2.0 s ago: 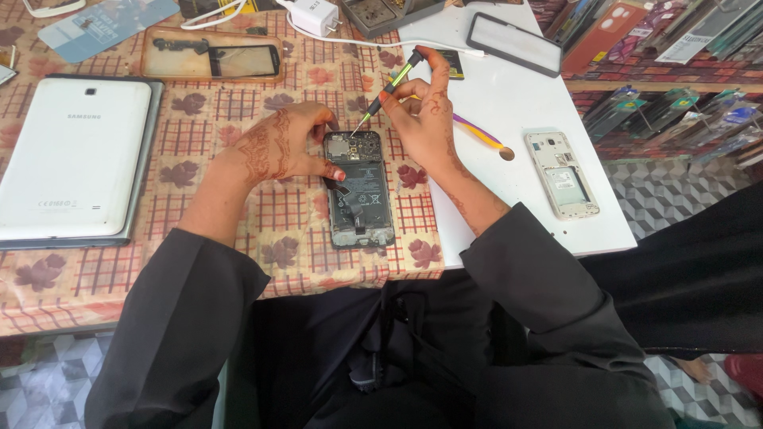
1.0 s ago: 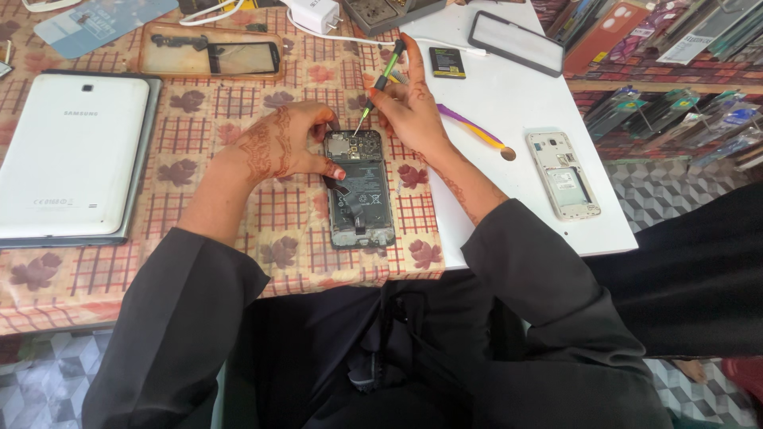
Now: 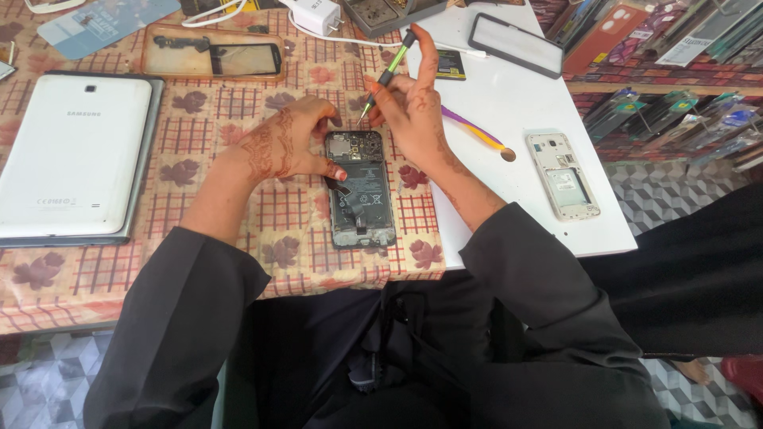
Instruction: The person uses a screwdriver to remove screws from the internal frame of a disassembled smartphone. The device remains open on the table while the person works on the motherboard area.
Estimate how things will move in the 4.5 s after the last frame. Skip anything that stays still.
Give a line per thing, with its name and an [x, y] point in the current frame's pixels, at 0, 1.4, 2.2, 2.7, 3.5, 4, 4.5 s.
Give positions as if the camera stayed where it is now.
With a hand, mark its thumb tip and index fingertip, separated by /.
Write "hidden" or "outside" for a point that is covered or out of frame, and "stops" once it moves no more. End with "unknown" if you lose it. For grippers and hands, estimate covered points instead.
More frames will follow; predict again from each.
green and black precision screwdriver: [386, 77] [356, 99] [362, 98] stops
right hand: [376, 89]/[421, 31] [350, 118]/[363, 57] [359, 110]/[381, 52] [354, 119]/[377, 61] [366, 115]/[383, 49] [357, 126]/[379, 60] [358, 115]/[378, 43]

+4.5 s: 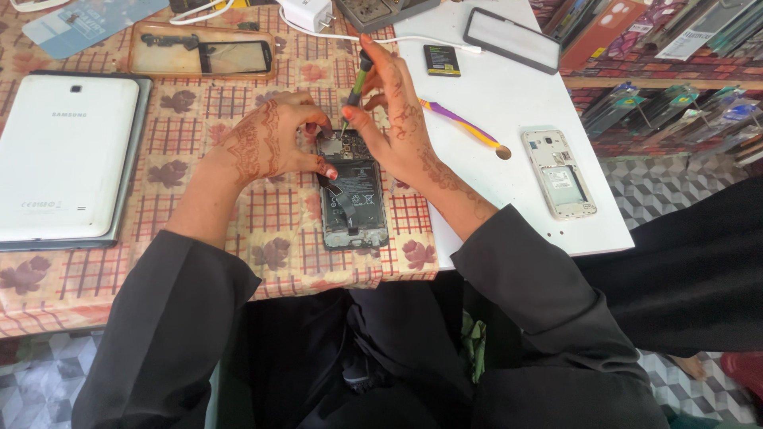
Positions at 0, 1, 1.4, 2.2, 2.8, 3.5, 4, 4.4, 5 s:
green and black precision screwdriver: [354, 97] [363, 96] [363, 96] [351, 104] [344, 110] [347, 102] [356, 100] [362, 92] [371, 83]
left hand: [327, 179]/[321, 134] [335, 166]/[331, 130] [335, 166]/[332, 131] [334, 162]/[328, 131] [334, 161]/[325, 133] [334, 161]/[326, 132] [330, 149]/[328, 133] [338, 140]/[329, 131] [328, 130]/[331, 121]
right hand: [349, 113]/[368, 39] [362, 108]/[377, 47] [361, 108]/[378, 47] [340, 122]/[334, 74] [356, 113]/[342, 70] [339, 116]/[341, 67] [366, 108]/[372, 60] [366, 100]/[387, 51] [366, 95]/[393, 37]

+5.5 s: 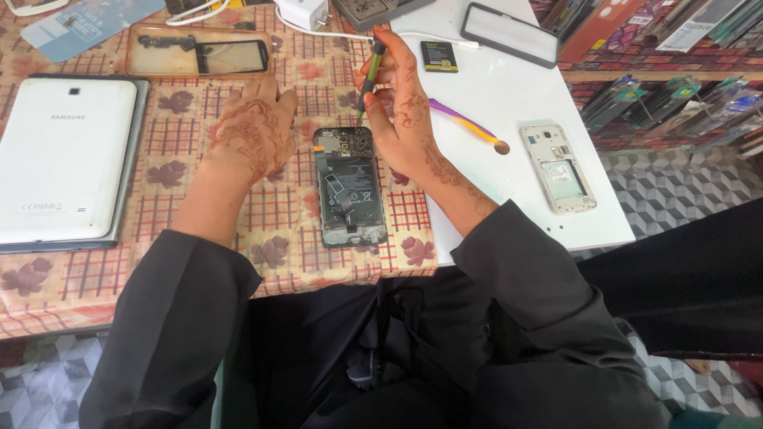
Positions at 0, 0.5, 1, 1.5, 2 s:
green and black precision screwdriver: [370, 81] [383, 82] [377, 83] [356, 103] [352, 117]
left hand: [292, 136]/[289, 97] [310, 125]/[302, 108] [347, 164]/[344, 129] [347, 163]/[337, 126] [346, 164]/[334, 126]
right hand: [364, 91]/[380, 30] [387, 93]/[414, 25] [376, 91]/[403, 27] [356, 119]/[362, 68] [352, 129]/[347, 95]

